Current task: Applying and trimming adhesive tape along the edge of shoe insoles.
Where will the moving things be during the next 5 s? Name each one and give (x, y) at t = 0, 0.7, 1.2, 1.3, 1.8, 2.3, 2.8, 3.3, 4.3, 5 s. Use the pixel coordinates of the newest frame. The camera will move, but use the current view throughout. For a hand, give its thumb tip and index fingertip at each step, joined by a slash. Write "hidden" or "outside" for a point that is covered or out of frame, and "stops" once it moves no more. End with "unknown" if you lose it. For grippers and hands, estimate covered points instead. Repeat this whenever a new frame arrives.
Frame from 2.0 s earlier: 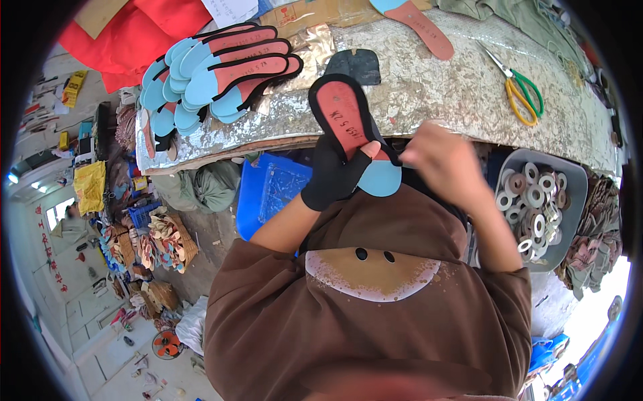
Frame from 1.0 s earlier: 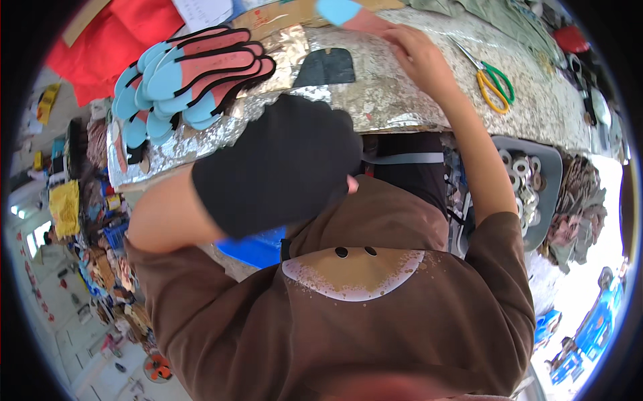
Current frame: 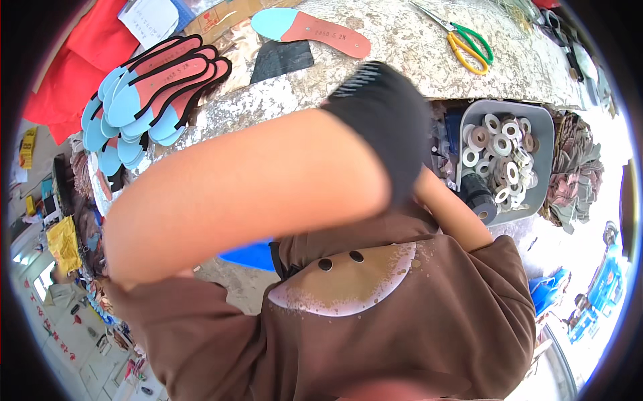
pink and blue insole: (313, 30) (313, 30) (313, 30) (326, 28) (332, 63) (330, 63) (334, 66) (341, 65) (380, 76) (318, 117)
strip of black tape: hidden (354, 117) (389, 83) (376, 79) (385, 73) (387, 72) (381, 61) (403, 99) (407, 69) (371, 74)
left hand: (377, 143)/(366, 125) (351, 134)/(351, 128) (363, 105)/(361, 94) (334, 39)/(330, 27) (310, 62)/(305, 52) (310, 58)/(305, 36) (314, 59)/(313, 53) (328, 56)/(329, 51) (373, 80)/(365, 67) (319, 89)/(321, 94)
right hand: (366, 162)/(369, 150) (365, 121)/(360, 111) (390, 92)/(391, 73) (380, 82)/(378, 72) (333, 32)/(334, 26) (324, 47)/(321, 45) (341, 42)/(346, 40) (345, 55)/(353, 49) (394, 68)/(405, 65) (388, 84)/(389, 82)

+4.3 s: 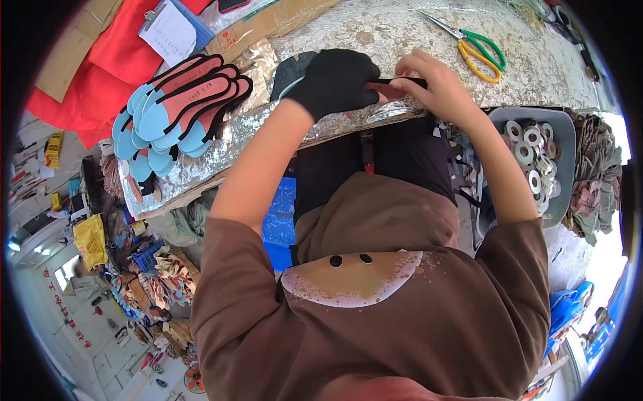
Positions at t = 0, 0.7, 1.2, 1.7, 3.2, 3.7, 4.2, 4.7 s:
scissors with green and yellow handles: (467, 43) (467, 43) (467, 43) (467, 43) (463, 40) (407, 145) (367, 171) (378, 171)
pink and blue insole: (384, 91) (322, 142) (328, 137) (331, 140) (264, 117) (252, 117) (342, 187) (324, 191)
strip of black tape: (407, 83) (363, 101) (354, 116) (341, 135) (316, 138) (308, 117) (338, 121) (333, 127)
left hand: (379, 95)/(370, 81) (318, 118)/(323, 120) (317, 104)/(327, 96) (330, 116)/(335, 114) (275, 123)/(293, 117) (274, 114)/(282, 111) (336, 155)/(334, 133) (335, 160)/(331, 146)
right hand: (397, 81)/(408, 77) (385, 105)/(387, 102) (328, 121)/(334, 111) (351, 144)/(360, 137) (481, 61)/(477, 40) (404, 155)/(403, 102) (360, 195)/(363, 149) (373, 198)/(372, 160)

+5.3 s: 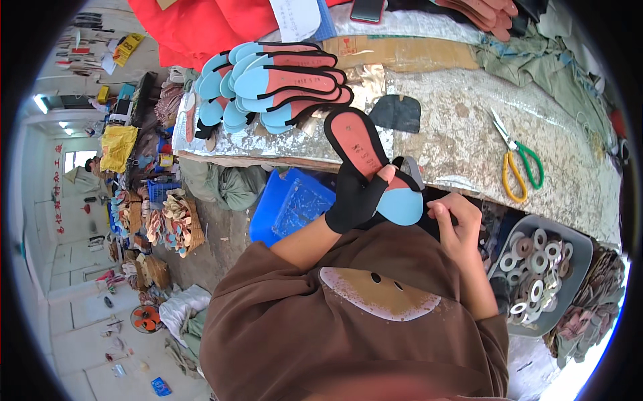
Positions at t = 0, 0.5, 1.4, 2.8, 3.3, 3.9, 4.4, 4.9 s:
pink and blue insole: (372, 165) (346, 152) (305, 85) (287, 84) stops
large roll of black tape: (499, 293) (499, 293) (499, 293) (499, 293) (574, 242) (445, 139) (432, 151) (432, 157)
clear plastic strip: hidden hidden hidden hidden hidden (451, 137) (440, 149) (453, 160)
left hand: (392, 172)/(392, 171) (320, 119)/(348, 115) (356, 121)/(361, 103) (320, 187)/(320, 190) (313, 203)/(310, 195) (453, 181)/(425, 116) (451, 191)/(413, 122) (450, 193)/(412, 121)
right hand: (432, 207)/(430, 202) (391, 198)/(399, 191) (499, 289)/(499, 292) (509, 318)/(516, 324) (583, 272)/(584, 246) (471, 177)/(465, 155) (454, 177)/(458, 176) (468, 175)/(467, 179)

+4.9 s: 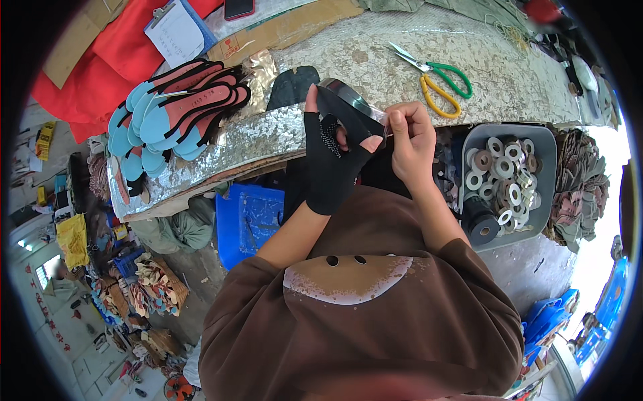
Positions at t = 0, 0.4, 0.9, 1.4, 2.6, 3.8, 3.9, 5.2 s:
large roll of black tape: (350, 114) (355, 129) (359, 124) (373, 117) (462, 108) (575, 84) (575, 83) (579, 77)
clear plastic strip: (368, 106) (463, 149) hidden hidden hidden hidden hidden hidden
left hand: (378, 139)/(311, 88) (324, 150)/(348, 98) (319, 134)/(346, 102) (346, 121)/(369, 104) (426, 145)/(429, 155) (500, 130)/(495, 127) (502, 129)/(495, 126) (513, 131)/(510, 128)
right hand: (389, 114)/(391, 118) (493, 130)/(488, 138) (457, 172)/(459, 171) (407, 147)/(417, 112) (469, 124)/(464, 105) (572, 84)/(570, 83) (575, 85)/(573, 83) (593, 90)/(588, 88)

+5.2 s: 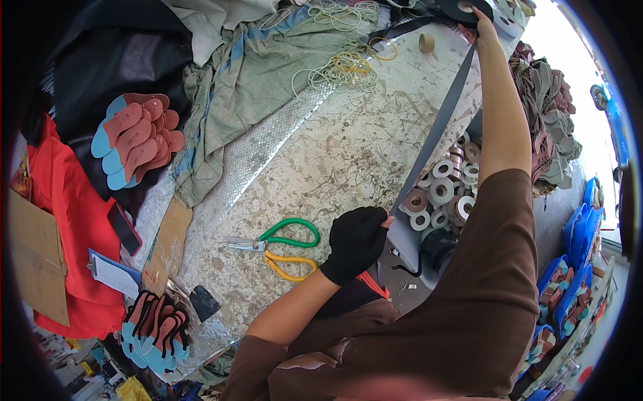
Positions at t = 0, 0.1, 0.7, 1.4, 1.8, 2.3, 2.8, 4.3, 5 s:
scissors with green and yellow handles: (269, 247) (269, 247) (269, 247) (269, 247) (269, 247) (272, 243) (272, 310) (289, 237) (281, 171)
large roll of black tape: (465, 8) (466, 9) (476, 39) (470, 51) stops
small cardboard tape core: (427, 43) (427, 43) (427, 43) (494, 217) hidden hidden hidden hidden hidden
left hand: (398, 221)/(394, 219) (396, 222)/(391, 220) (391, 220)/(386, 220) (352, 344)/(336, 339) (270, 377)/(280, 375) (228, 364)/(230, 353) (246, 356)/(231, 350) (274, 364)/(273, 359) (145, 169)/(140, 150)
right hand: (490, 10)/(483, 12) (496, 9)/(484, 11) (477, 36)/(505, 39) (488, 211)/(495, 199) (414, 312)/(413, 307) (295, 253)/(277, 238) (277, 327)/(254, 297) (291, 276)/(278, 249) (264, 234)/(281, 240)

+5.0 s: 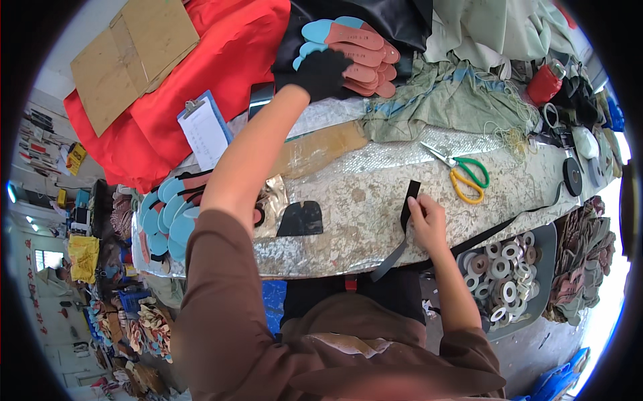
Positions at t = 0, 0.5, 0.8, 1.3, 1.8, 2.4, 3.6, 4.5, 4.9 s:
pink and blue insole: (344, 36) (349, 49) (339, 204) (329, 245) (326, 255) (332, 256) (355, 258) (314, 307) (310, 310)
left hand: (340, 82)/(347, 67) (354, 61)/(364, 50) (349, 207)/(359, 169) (323, 238)/(322, 224) (323, 243)/(317, 225) (324, 243)/(322, 237) (357, 244)/(362, 240) (318, 275)/(319, 272) (310, 274)/(314, 248)
right hand: (408, 200)/(415, 214) (409, 202)/(415, 212) (413, 195)/(416, 203) (356, 224)/(354, 219) (333, 235)/(330, 229) (341, 226)/(345, 220) (377, 242)/(384, 238) (383, 270)/(384, 265) (325, 280)/(329, 274)

